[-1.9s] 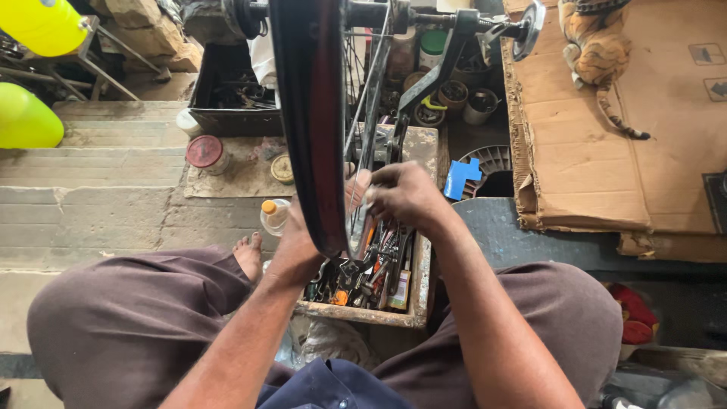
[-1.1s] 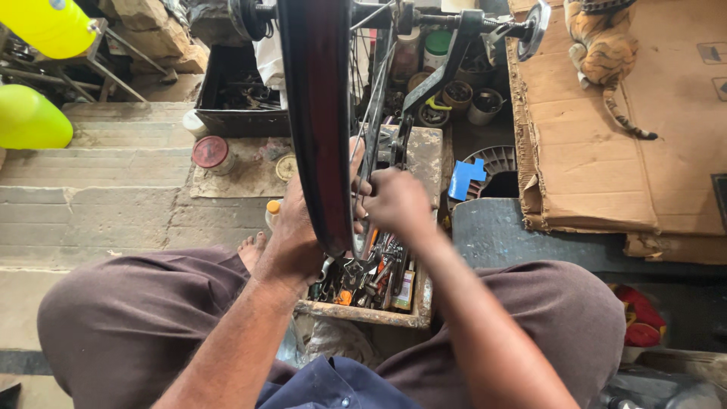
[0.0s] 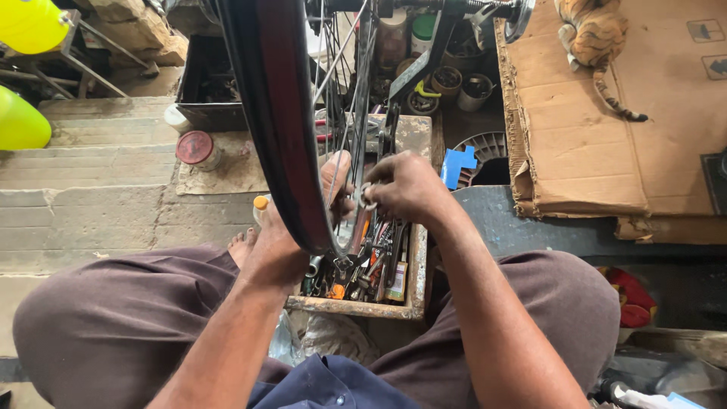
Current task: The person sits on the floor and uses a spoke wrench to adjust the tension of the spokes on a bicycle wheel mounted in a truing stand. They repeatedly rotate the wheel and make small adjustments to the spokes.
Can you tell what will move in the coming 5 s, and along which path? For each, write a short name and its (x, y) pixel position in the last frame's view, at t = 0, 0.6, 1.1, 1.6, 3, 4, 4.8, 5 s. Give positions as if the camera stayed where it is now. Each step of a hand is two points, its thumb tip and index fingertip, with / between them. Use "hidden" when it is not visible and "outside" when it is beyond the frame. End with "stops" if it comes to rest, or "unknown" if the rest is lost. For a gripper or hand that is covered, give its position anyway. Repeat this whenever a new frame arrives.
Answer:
black bicycle wheel with red rim tape: (295, 114) (284, 116) (287, 110) (270, 117) (247, 109) (241, 110) stops
round metal spoke wrench: (366, 197) (343, 205) (337, 208) (331, 211) (330, 216) (330, 214) (328, 227) (328, 226)
left hand: (341, 166)/(351, 173) (336, 188)/(342, 164) (356, 213)/(327, 189) (344, 226)/(333, 209) (337, 219)/(339, 200) (348, 220)/(315, 211) (325, 238)/(333, 219) (323, 225)/(337, 212)
right hand: (372, 194)/(369, 181) (350, 207)/(340, 198) (348, 165)/(365, 138) (341, 167)/(361, 149) (343, 160)/(344, 159) (342, 158)/(345, 161) (345, 149)/(365, 117) (349, 150)/(363, 121)

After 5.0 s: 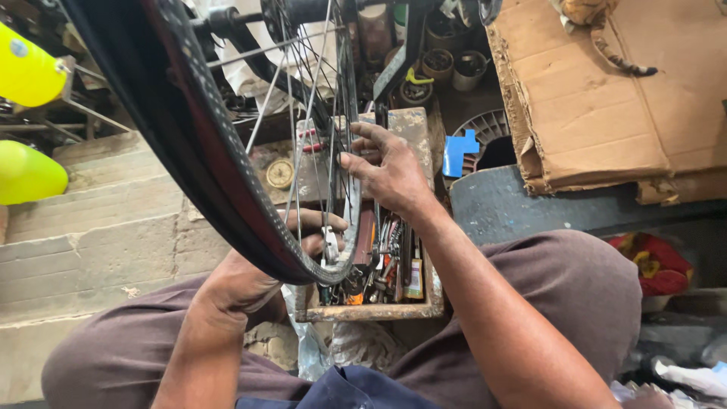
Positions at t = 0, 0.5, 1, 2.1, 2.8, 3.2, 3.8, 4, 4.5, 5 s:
black bicycle wheel with red rim tape: (225, 136) (261, 135) (213, 143) (226, 136) (206, 134) (203, 133) (220, 116) (249, 93) (275, 83) (287, 116)
round metal spoke wrench: (331, 242) (346, 243) (334, 230) (312, 233) (336, 222) (329, 233) (321, 232) (316, 232) (354, 201) (368, 186)
left hand: (325, 242)/(338, 226) (346, 247)/(368, 227) (331, 218)/(340, 215) (268, 259)/(342, 198) (332, 217)/(332, 209) (318, 232)/(325, 216) (355, 232)/(354, 206) (282, 231)/(324, 217) (354, 221)/(338, 209) (114, 126)/(192, 172)
right hand: (341, 159)/(352, 126) (342, 159)/(357, 124) (339, 162)/(351, 130) (333, 144)/(336, 155) (330, 153)/(337, 153) (329, 150)/(334, 151) (334, 152)/(338, 152) (360, 136)/(345, 143) (355, 188)/(359, 194) (369, 177)/(370, 167)

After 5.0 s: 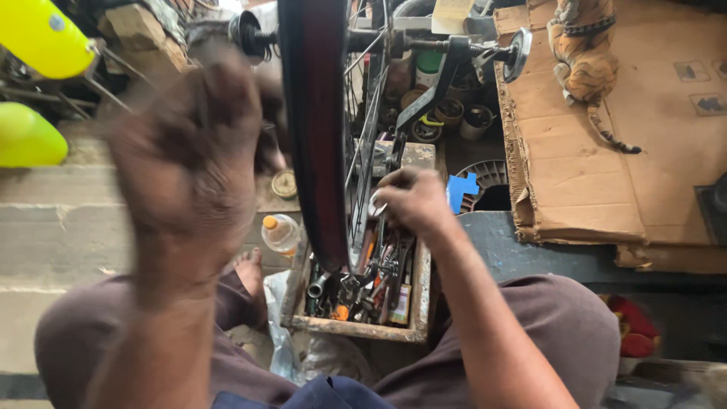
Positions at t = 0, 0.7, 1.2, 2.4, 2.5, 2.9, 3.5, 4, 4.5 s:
black bicycle wheel with red rim tape: (324, 125) (354, 131) (354, 131) (361, 139) (363, 140) (358, 140) (363, 142) (356, 144) (350, 152)
round metal spoke wrench: (376, 204) (380, 218) (381, 219) (384, 218) hidden hidden hidden hidden hidden
left hand: (232, 95)/(262, 148) (330, 288)/(322, 273) (335, 278)/(329, 260) (344, 279)/(340, 258) (345, 279)/(341, 256) (346, 279)/(341, 252) (347, 279)/(344, 252) (347, 276)/(344, 250) (329, 266)/(318, 236)
right hand: (379, 196)/(380, 188) (384, 214)/(381, 208) (383, 214)/(380, 207) (382, 214)/(382, 205) (384, 212)/(383, 205) (380, 213)/(382, 205) (387, 212)/(382, 204) (383, 211)/(382, 204) (379, 211)/(379, 204)

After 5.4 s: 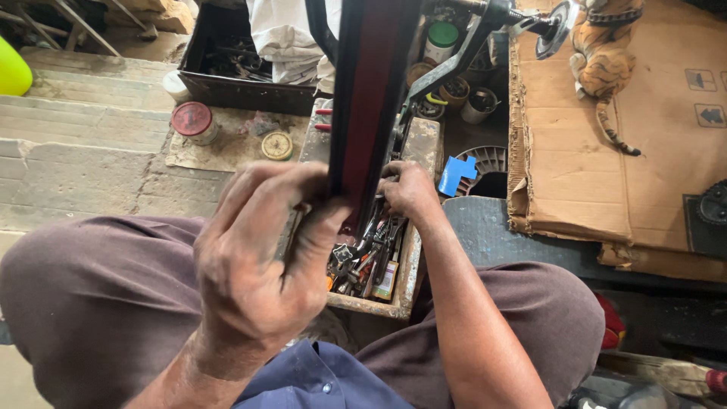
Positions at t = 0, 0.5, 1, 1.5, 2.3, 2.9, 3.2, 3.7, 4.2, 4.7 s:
black bicycle wheel with red rim tape: (367, 108) (355, 109) (333, 104) (394, 85) (423, 77) (318, 94) (312, 96) (411, 83) (421, 101) (415, 111)
round metal spoke wrench: hidden (373, 186) (365, 183) (362, 191) (357, 207) hidden hidden hidden (371, 200) (369, 207)
left hand: (337, 210)/(321, 184) (325, 258)/(338, 242) (328, 231)/(335, 211) (346, 195)/(354, 172) (355, 191)/(384, 184) (336, 201)/(329, 195) (336, 213)/(348, 192) (364, 202)/(365, 184) (378, 208)/(382, 190) (353, 198)/(377, 185)
right hand: (379, 185)/(378, 178) (376, 185)/(376, 180) (363, 180)/(363, 169) (386, 207)/(382, 202) (388, 163)/(383, 154) (361, 159)/(356, 155) (360, 154)/(351, 152) (404, 167)/(399, 163) (408, 163)/(408, 157) (391, 150)/(395, 127)

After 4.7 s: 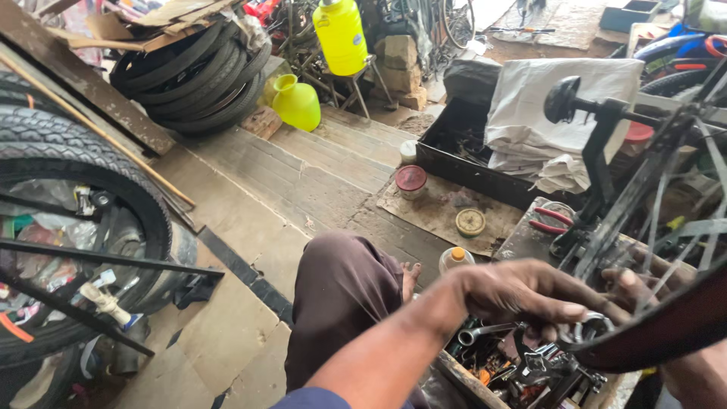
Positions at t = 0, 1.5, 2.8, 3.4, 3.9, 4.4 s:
black bicycle wheel with red rim tape: (676, 250) (710, 219) (673, 161) (623, 164) (616, 176) (691, 222)
round metal spoke wrench: (586, 331) (559, 294) hidden hidden (589, 330) (592, 324)
left hand: (573, 313)/(603, 312) (566, 300)/(561, 281) (559, 307)/(583, 324) (548, 319)/(542, 300) (553, 295)/(570, 320) (577, 307)/(612, 315)
right hand: (627, 279)/(635, 255) (608, 299)/(606, 286) (630, 276)/(614, 270) (563, 317)/(562, 309) (599, 287)/(584, 290) (626, 295)/(619, 293)

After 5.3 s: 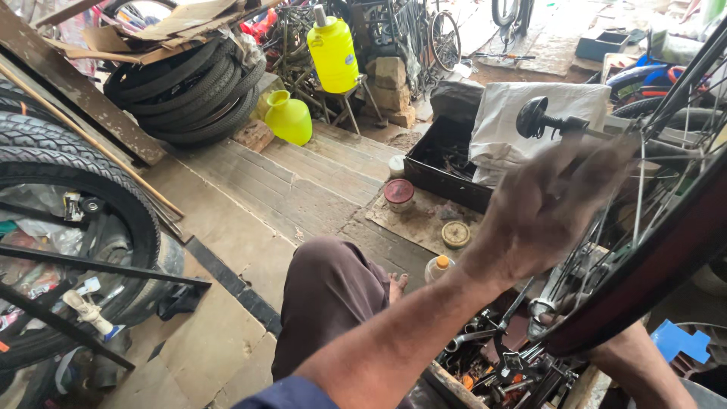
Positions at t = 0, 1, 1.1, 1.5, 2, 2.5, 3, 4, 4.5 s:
black bicycle wheel with red rim tape: (659, 233) (686, 192) (686, 192) (686, 192) (658, 216) (684, 220) (673, 224) (679, 233) (653, 218)
round metal spoke wrench: (543, 309) (558, 315) (560, 316) (566, 318) (558, 316) hidden hidden hidden hidden
left hand: (618, 173)/(591, 186) (487, 306)/(480, 299) (474, 297)/(473, 288) (460, 294)/(473, 279) (494, 337)/(512, 313) (510, 347)/(539, 337) (511, 344)/(527, 334) (601, 373)/(570, 268) (650, 316)/(621, 211)
right hand: (555, 326)/(561, 315) (599, 312)/(588, 302) (583, 313)/(581, 310) (572, 317)/(569, 308) (563, 312)/(561, 307) (565, 316)/(562, 308) (564, 313)/(566, 304) (564, 318)/(564, 308) (562, 310)/(569, 299)

